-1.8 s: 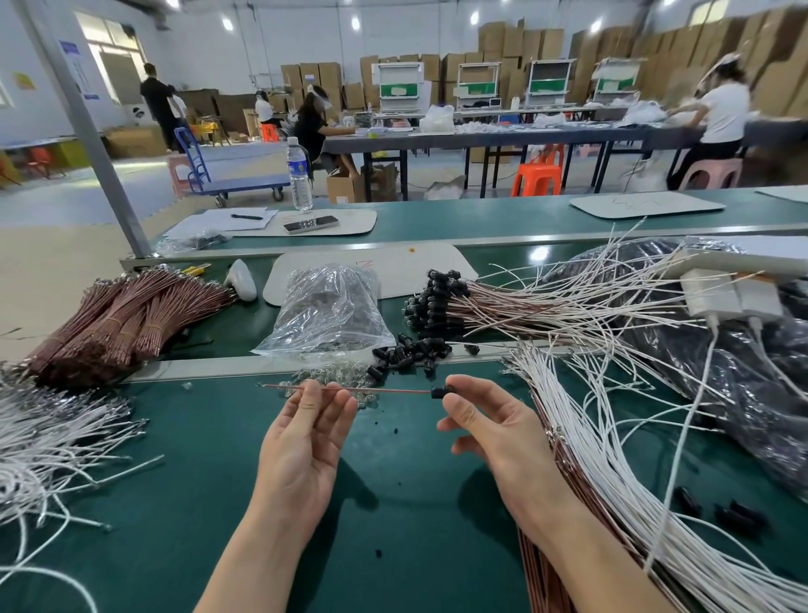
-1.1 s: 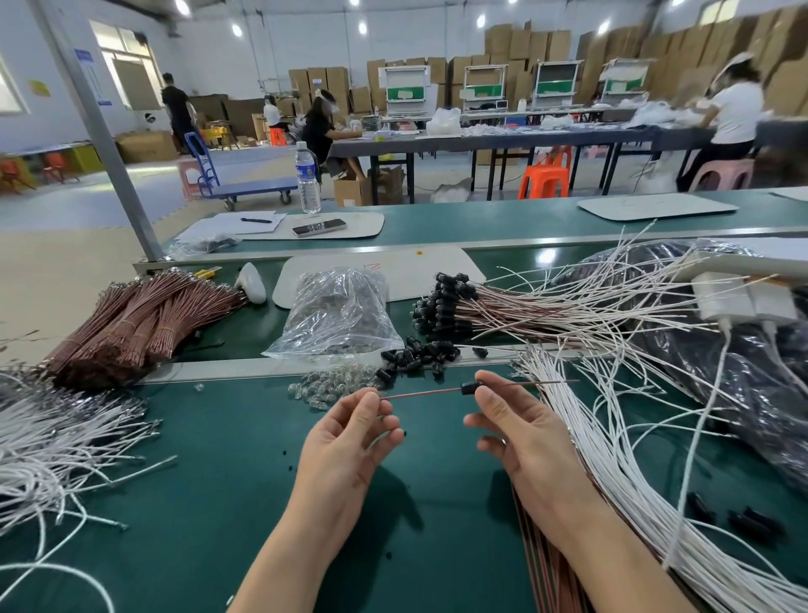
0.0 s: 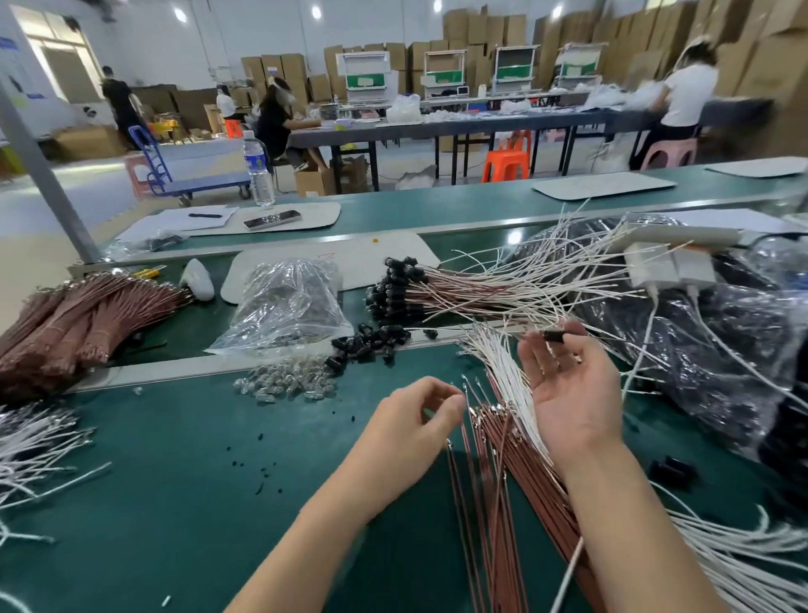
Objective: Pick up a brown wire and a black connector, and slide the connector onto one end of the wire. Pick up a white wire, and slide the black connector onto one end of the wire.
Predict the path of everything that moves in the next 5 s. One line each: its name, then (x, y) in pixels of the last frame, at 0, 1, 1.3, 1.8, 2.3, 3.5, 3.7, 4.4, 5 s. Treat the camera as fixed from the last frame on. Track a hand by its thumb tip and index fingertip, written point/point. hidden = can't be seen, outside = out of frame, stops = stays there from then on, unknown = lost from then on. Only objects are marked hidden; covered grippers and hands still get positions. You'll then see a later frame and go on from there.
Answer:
black connector: (554, 336) (603, 331) (542, 324) (416, 384) (406, 386) (439, 361) (421, 369) (387, 394) (345, 384)
brown wire: (603, 339) (596, 328) (594, 324) (451, 353) (448, 353) (485, 348) (468, 354) (447, 382) (412, 370)
white wire: hidden (457, 272) (379, 336) (315, 384) (282, 399) (291, 395) (300, 392) (324, 392) (326, 390)
left hand: (460, 397)/(466, 403) (471, 295)/(481, 310) (305, 322)/(321, 312) (313, 383)/(325, 372) (362, 390)/(372, 396) (325, 390)/(340, 392) (345, 387)/(359, 394) (369, 392)/(376, 394) (315, 376)/(330, 387)
right hand: (555, 336)/(560, 319) (606, 325)/(604, 316) (546, 321)/(539, 311) (422, 377)/(412, 366) (413, 379)/(401, 363) (446, 371)/(435, 340) (429, 379)/(420, 348) (402, 395)/(387, 379) (423, 377)/(408, 362)

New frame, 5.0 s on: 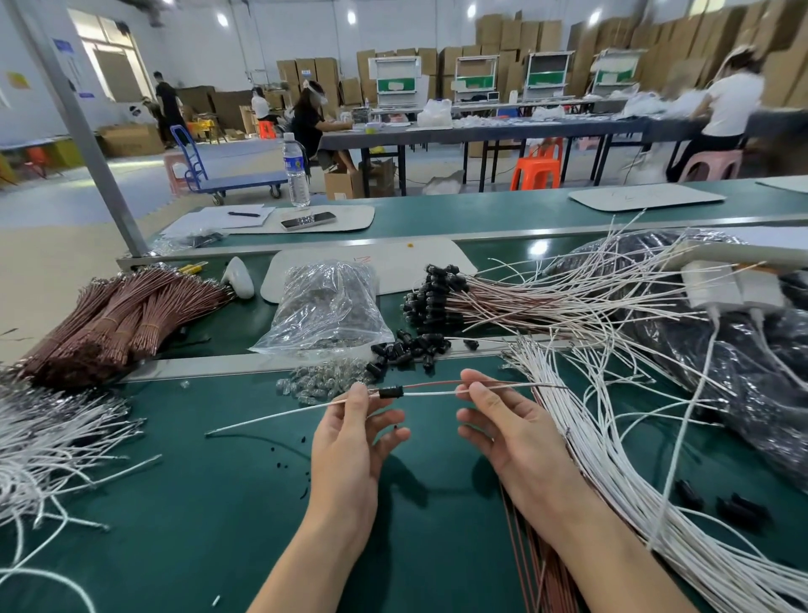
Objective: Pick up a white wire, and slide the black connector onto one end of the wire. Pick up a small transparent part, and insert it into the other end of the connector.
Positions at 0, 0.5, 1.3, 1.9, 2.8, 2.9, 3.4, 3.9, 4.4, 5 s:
black connector: (390, 392) (388, 382) (349, 386) (339, 387) (448, 397) (447, 400) (462, 407) stops
brown wire: (461, 382) (454, 369) (412, 378) (393, 385) (505, 377) (505, 379) (509, 385) (508, 383) (505, 386) (510, 381)
white wire: (372, 397) (403, 379) (443, 371) (460, 375) (517, 390) (517, 395) (526, 397) stops
left hand: (361, 382)/(375, 394) (347, 382)/(367, 392) (308, 379)/(329, 389) (297, 379)/(313, 385) (408, 399)/(414, 412) (410, 399)/(415, 415) (422, 407)/(433, 426) (425, 409)/(435, 435) (428, 414)/(437, 437) (429, 421)/(433, 433)
right hand: (473, 390)/(457, 374) (523, 367)/(507, 350) (571, 357)/(558, 339) (505, 379)/(485, 375) (470, 387)/(453, 380) (464, 389)/(446, 386) (441, 414)/(447, 377) (441, 417)/(446, 372) (439, 418)/(442, 379) (437, 414)/(442, 381)

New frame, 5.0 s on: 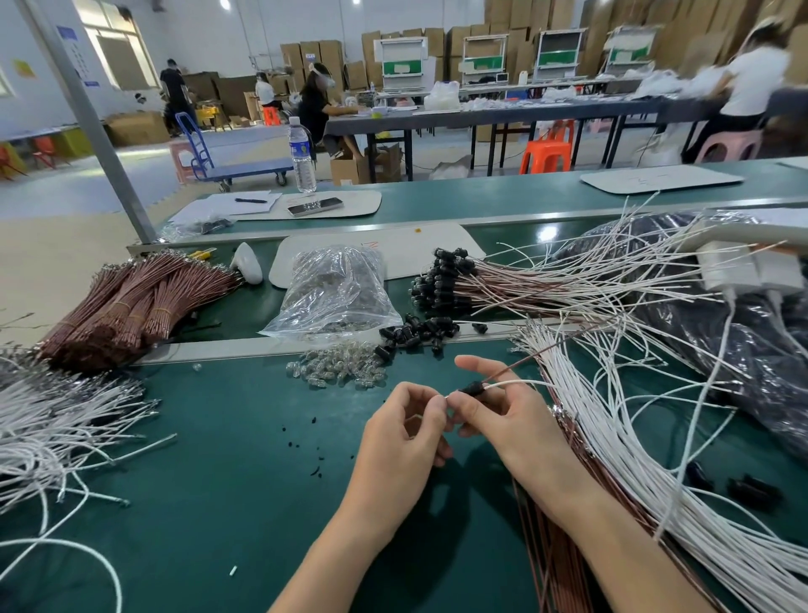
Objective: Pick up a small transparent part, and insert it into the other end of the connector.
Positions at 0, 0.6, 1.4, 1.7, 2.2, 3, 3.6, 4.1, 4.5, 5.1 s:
black connector: (473, 389) (472, 388) (485, 383) (486, 383) (489, 380) (490, 383) (488, 385) (484, 387) (480, 393) (478, 391)
brown wire: (520, 361) (522, 364) (537, 364) (539, 365) (544, 365) (548, 365) (545, 366) (541, 368) (535, 370) (530, 368)
left hand: (438, 401)/(443, 413) (437, 396)/(446, 409) (391, 370)/(395, 369) (436, 392)/(446, 379) (445, 393)/(448, 386) (448, 399)/(453, 389) (448, 398)/(453, 384) (446, 404)/(454, 385) (448, 417)/(450, 407) (448, 413)/(447, 405)
right hand: (446, 395)/(451, 362) (446, 394)/(450, 360) (464, 390)/(461, 363) (468, 390)/(464, 365) (468, 388)/(472, 370) (462, 386)/(474, 377) (464, 387)/(472, 378) (458, 389)/(466, 379) (451, 396)/(459, 387) (455, 394)/(458, 371)

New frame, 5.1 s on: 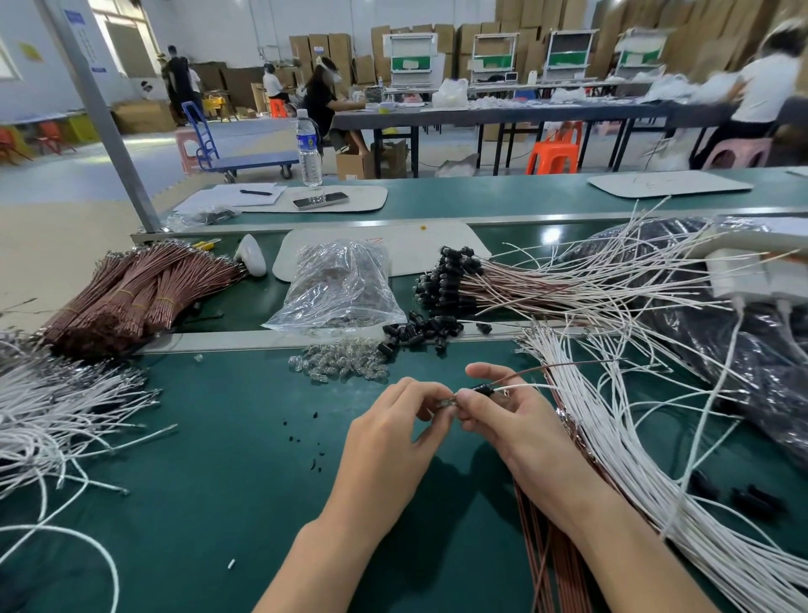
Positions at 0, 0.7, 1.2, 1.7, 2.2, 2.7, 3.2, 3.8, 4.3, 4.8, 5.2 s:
black connector: (482, 391) (480, 394) (478, 391) (477, 389) (466, 384) (457, 390) (452, 388) (429, 390) (421, 395) (420, 390) (433, 390)
brown wire: (537, 369) (540, 384) (538, 381) (534, 380) (523, 373) (517, 370) (519, 375) (526, 390) (528, 388) (526, 386) (509, 377)
white wire: (543, 386) (545, 393) (541, 391) (540, 389) (535, 388) (531, 389) (528, 389) (532, 399) stops
small transparent part: (446, 403) (447, 401) (446, 396) (445, 396) (433, 391) (437, 397) hidden hidden hidden hidden hidden
left hand: (451, 411)/(450, 403) (450, 410)/(442, 402) (446, 406)/(438, 399) (448, 407)/(441, 397) (438, 400)/(434, 393) (443, 405)/(442, 396) (441, 401)/(441, 386) (450, 392)/(418, 422) (438, 391)/(413, 426) (437, 388)/(423, 416) (450, 398)/(443, 395)
right hand: (459, 392)/(463, 369) (460, 401)/(459, 386) (460, 402)/(461, 382) (459, 400)/(459, 381) (480, 370)/(452, 368) (466, 385)/(444, 376) (463, 384)/(442, 374) (463, 385)/(453, 377) (465, 385)/(450, 385) (466, 380)/(452, 380) (456, 382)/(438, 385)

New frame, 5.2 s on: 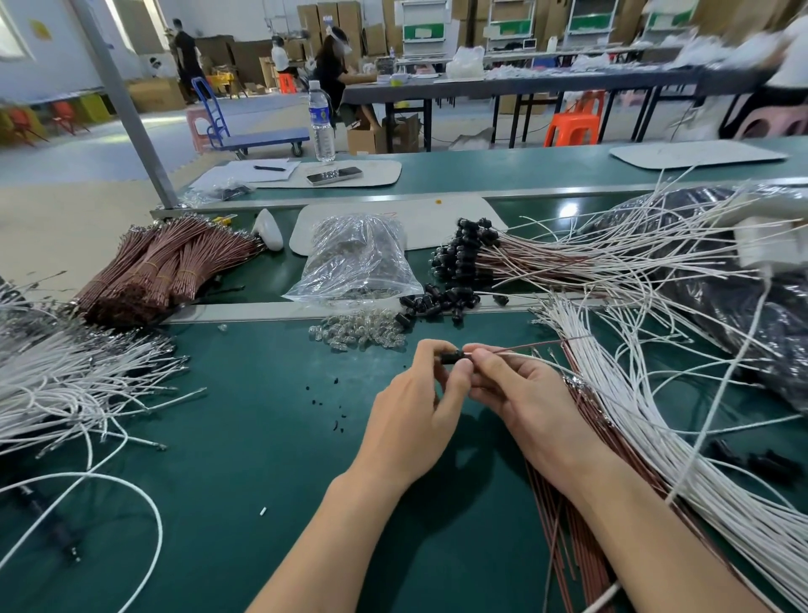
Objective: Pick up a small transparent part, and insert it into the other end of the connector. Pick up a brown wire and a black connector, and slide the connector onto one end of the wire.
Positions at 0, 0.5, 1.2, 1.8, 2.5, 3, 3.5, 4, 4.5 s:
black connector: (452, 358) (432, 360) (386, 338) (476, 215) hidden hidden hidden hidden hidden
brown wire: (528, 345) (535, 358) (498, 338) (555, 229) hidden hidden hidden hidden hidden
white wire: (552, 364) (545, 366) (498, 339) (555, 231) hidden hidden hidden hidden hidden
left hand: (469, 365)/(462, 363) (453, 355)/(440, 379) (408, 328)/(410, 356) (473, 189)/(470, 211) (523, 397)/(514, 389) (371, 325)/(381, 334) (306, 329)/(310, 330) (296, 329)/(301, 334) (299, 329)/(307, 332)
right hand: (474, 349)/(457, 352) (460, 356)/(439, 356) (489, 340)/(473, 336) (571, 210)/(573, 234) (534, 282)/(518, 278) (467, 298)/(454, 286) (447, 311)/(439, 291) (403, 343)/(396, 346) (503, 304)/(507, 298)

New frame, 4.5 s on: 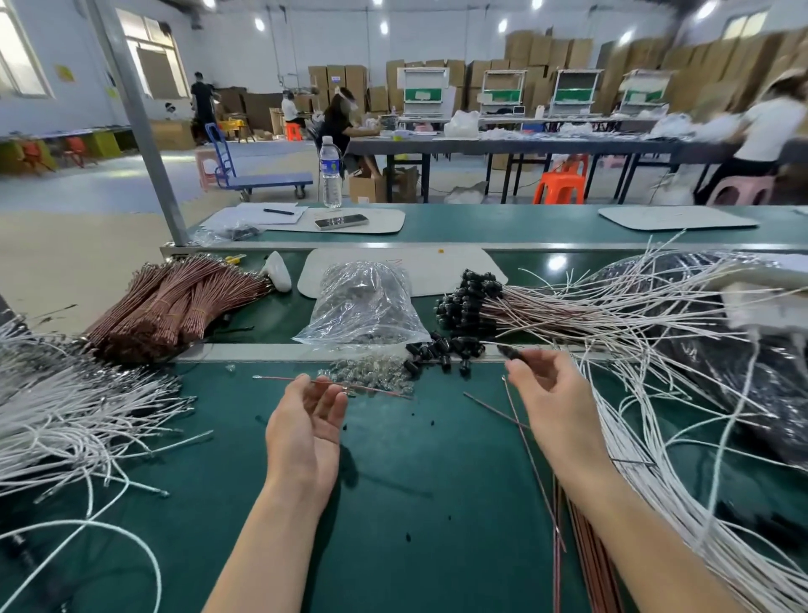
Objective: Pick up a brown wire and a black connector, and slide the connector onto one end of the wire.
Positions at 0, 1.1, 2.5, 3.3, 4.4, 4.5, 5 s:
brown wire: (331, 384) (362, 381) (369, 378) hidden (422, 372) stops
black connector: (511, 354) (464, 389) (448, 401) (462, 404) (453, 396) (451, 394) (447, 401)
left hand: (312, 374)/(321, 378) (335, 372)/(337, 369) (356, 370)/(360, 372) (427, 398)/(431, 416) (438, 394)/(446, 399) (437, 393)/(447, 397) (440, 400)/(441, 397)
right hand: (513, 357)/(517, 351) (469, 392)/(461, 372) (443, 413)/(447, 379) (452, 416)/(449, 379) (450, 402)/(445, 385) (451, 402)/(444, 386) (451, 394)/(434, 388)

